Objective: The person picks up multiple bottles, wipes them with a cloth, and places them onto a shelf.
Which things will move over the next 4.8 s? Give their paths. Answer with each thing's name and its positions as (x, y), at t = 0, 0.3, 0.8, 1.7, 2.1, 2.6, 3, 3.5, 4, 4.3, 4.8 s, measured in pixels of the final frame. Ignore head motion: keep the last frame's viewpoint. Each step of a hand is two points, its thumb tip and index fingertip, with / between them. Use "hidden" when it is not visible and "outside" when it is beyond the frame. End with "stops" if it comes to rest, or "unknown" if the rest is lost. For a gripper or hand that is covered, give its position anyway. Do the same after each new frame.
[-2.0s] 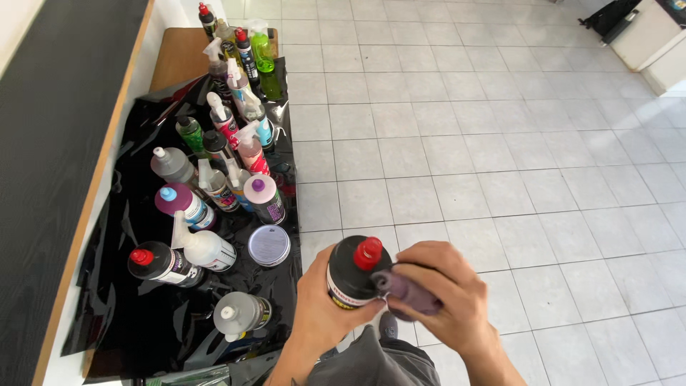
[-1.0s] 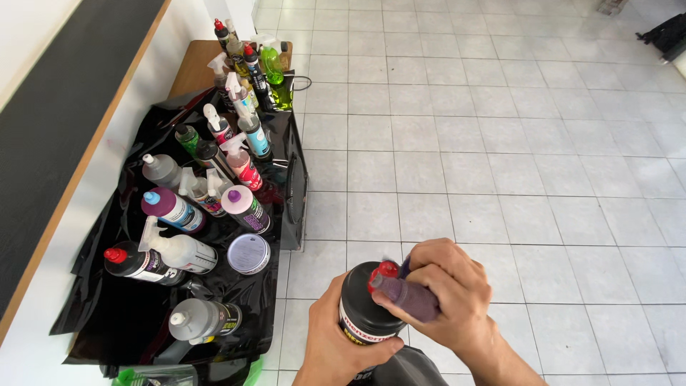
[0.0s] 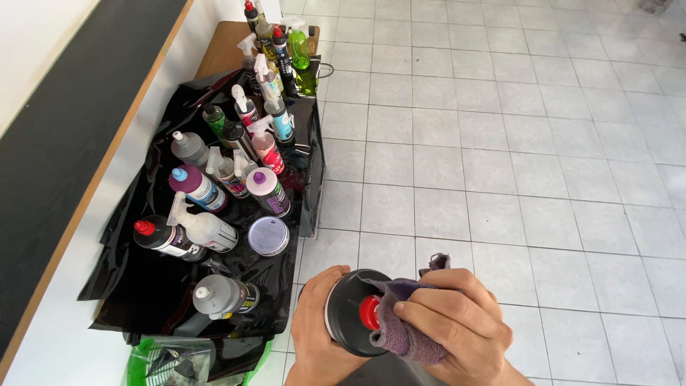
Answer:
black Medium Cut polish bottle with red cap: (357, 314) (324, 321) (283, 336) (267, 363) (266, 357) (292, 339) (287, 325) (340, 324) (391, 317) (397, 310) (296, 320)
purple cloth: (407, 327) (375, 362) (301, 384) outside outside (325, 328) (306, 315) (375, 265) (416, 252) (417, 244) (365, 295)
left hand: (379, 312)/(343, 280) (332, 316)/(299, 285) (281, 324)/(262, 299) (273, 363)/(266, 317) (274, 361)/(265, 313) (304, 381)/(288, 303) (314, 350)/(307, 288) (349, 327)/(356, 288) (409, 318)/(393, 277) (400, 304)/(382, 260) (320, 315)/(259, 299)
right hand: (396, 323)/(399, 317) (355, 357)/(365, 350) (282, 378)/(303, 366) outside outside (304, 345)/(331, 305) (293, 325)/(302, 299) (357, 270)/(341, 225) (416, 261)/(379, 239) (404, 242)/(380, 224) (362, 325)/(339, 280)

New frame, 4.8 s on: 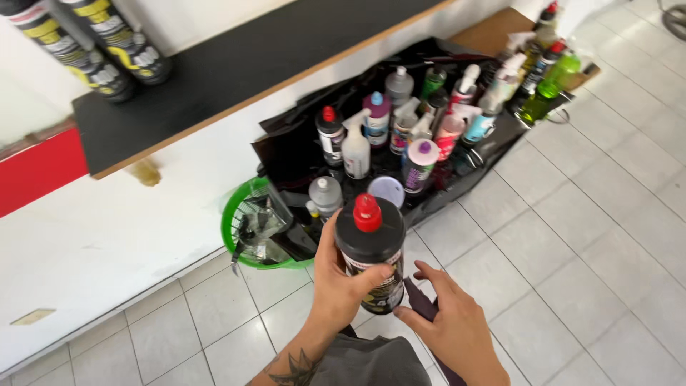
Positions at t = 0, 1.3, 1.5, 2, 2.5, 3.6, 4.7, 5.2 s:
black Medium Cut polish bottle with red cap: (372, 255) (181, 3) (177, 2) (181, 36) stops
black 3-in-1 polish bottle with red cap: (331, 137) (331, 137) (331, 137) (331, 137) (339, 136) (280, 177) (229, 280) (252, 286)
purple cloth: (422, 303) (228, 61) (231, 58) (479, 173) (464, 239) (291, 143) (231, 240) (245, 243)
left hand: (391, 270)/(362, 219) (203, 240)/(204, 239) (197, 229)/(199, 227) (224, 218)/(227, 215) (345, 157)/(326, 125) (289, 176)/(281, 148) (213, 287)/(255, 256) (240, 291)/(277, 253)
right hand: (398, 318)/(414, 272) (182, 30)/outside (192, 27)/outside (506, 124)/(507, 130) (494, 219)/(489, 219) (311, 154)/(297, 148) (216, 261)/(224, 224) (203, 258)/(208, 242)

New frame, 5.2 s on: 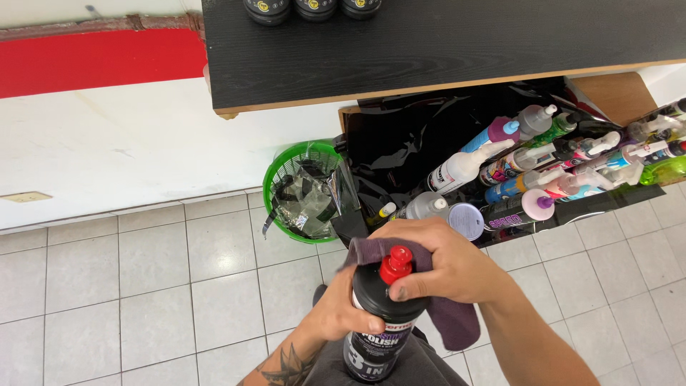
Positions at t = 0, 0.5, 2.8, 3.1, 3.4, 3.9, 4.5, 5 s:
black 3-in-1 polish bottle with red cap: (383, 320) (376, 291) hidden hidden outside (468, 359) (428, 308) (447, 317)
purple cloth: (439, 300) (430, 275) hidden hidden outside outside (476, 319) (519, 336)
left hand: (386, 332)/(402, 282) (406, 317)/(383, 263) unknown
right hand: (389, 302)/(366, 264) (395, 270)/(409, 258) unknown

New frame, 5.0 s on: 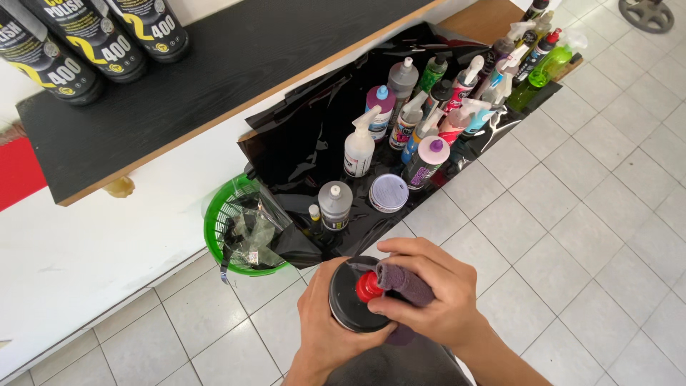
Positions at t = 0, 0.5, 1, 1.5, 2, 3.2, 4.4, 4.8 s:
black 3-in-1 polish bottle with red cap: (359, 296) (401, 278) (457, 288) (481, 299) (569, 315) (466, 252) (440, 230) (427, 204)
purple cloth: (405, 287) (455, 281) (478, 267) (497, 236) (586, 278) (429, 221) (475, 302) (447, 280)
left hand: (396, 324)/(361, 274) (430, 301)/(386, 254) (475, 301)/(432, 254) (495, 321)/(437, 269) (578, 376)/(527, 293) (426, 221)/(432, 218) (441, 249)/(409, 211) (472, 233)/(415, 183)
right hand: (365, 303)/(385, 272) (436, 274)/(438, 264) (495, 286)/(474, 272) (498, 248)/(496, 237) (573, 245)/(530, 246) (433, 263)/(423, 228) (428, 286)/(430, 218) (404, 256)/(406, 235)

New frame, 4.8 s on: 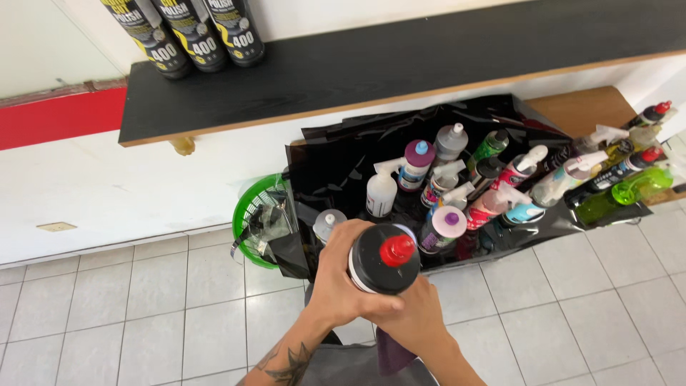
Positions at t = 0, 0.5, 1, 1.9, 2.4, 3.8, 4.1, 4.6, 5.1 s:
black 3-in-1 polish bottle with red cap: (381, 263) (299, 49) outside (271, 7) (271, 7) hidden hidden hidden hidden
purple cloth: (393, 351) (338, 138) (311, 76) (347, 109) (446, 273) (617, 235) (623, 223) (520, 230) (598, 229)
green spray bottle: (643, 186) (643, 186) (643, 186) (643, 186) (643, 186) (643, 186) (643, 186) (637, 186) (680, 208)
left hand: (405, 311)/(382, 238) (267, 187)/(272, 178) (248, 222)/(247, 222) (260, 220)/(262, 220) (321, 259)/(324, 253) (560, 193)/(552, 170) (603, 233)/(615, 231) (510, 217)/(498, 227) (585, 225)/(579, 222)
right hand: (363, 305)/(377, 287) (299, 94)/(333, 62) (283, 41)/(312, 18) (328, 82)/(354, 47) (455, 255)/(452, 237) (645, 283)/(653, 264) (644, 221)/(638, 203) (636, 200)/(643, 187) (669, 191)/(664, 180)

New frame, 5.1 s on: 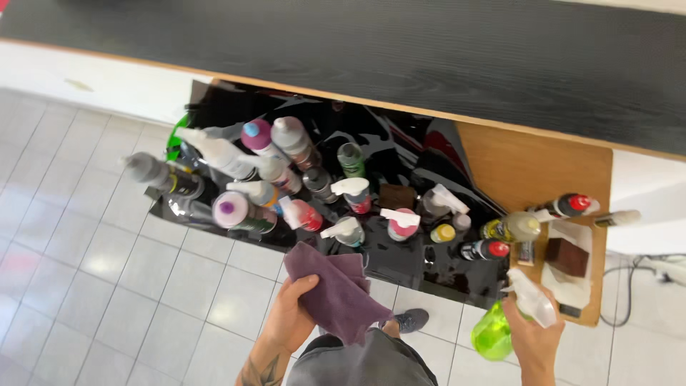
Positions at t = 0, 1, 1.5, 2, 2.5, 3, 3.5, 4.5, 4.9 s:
purple cloth: (334, 292) (151, 356) (171, 344) (134, 346) (118, 353) (154, 346) (189, 328) (306, 312) (290, 327)
green spray bottle: (504, 325) outside outside outside outside outside (375, 347) (487, 272) (487, 272)
left hand: (315, 281)/(329, 275) (162, 375)/(142, 346) (140, 346)/(160, 326) (91, 357)/(132, 321) (72, 367)/(113, 329) (123, 347)/(143, 328) (173, 324)/(180, 315) (287, 327)/(296, 309) (268, 326)/(285, 308)
right hand: (510, 301)/(522, 287) outside/(180, 372) (196, 374)/(191, 349) outside outside outside (372, 337)/(374, 319) (497, 311)/(516, 292) (317, 338)/(312, 312)

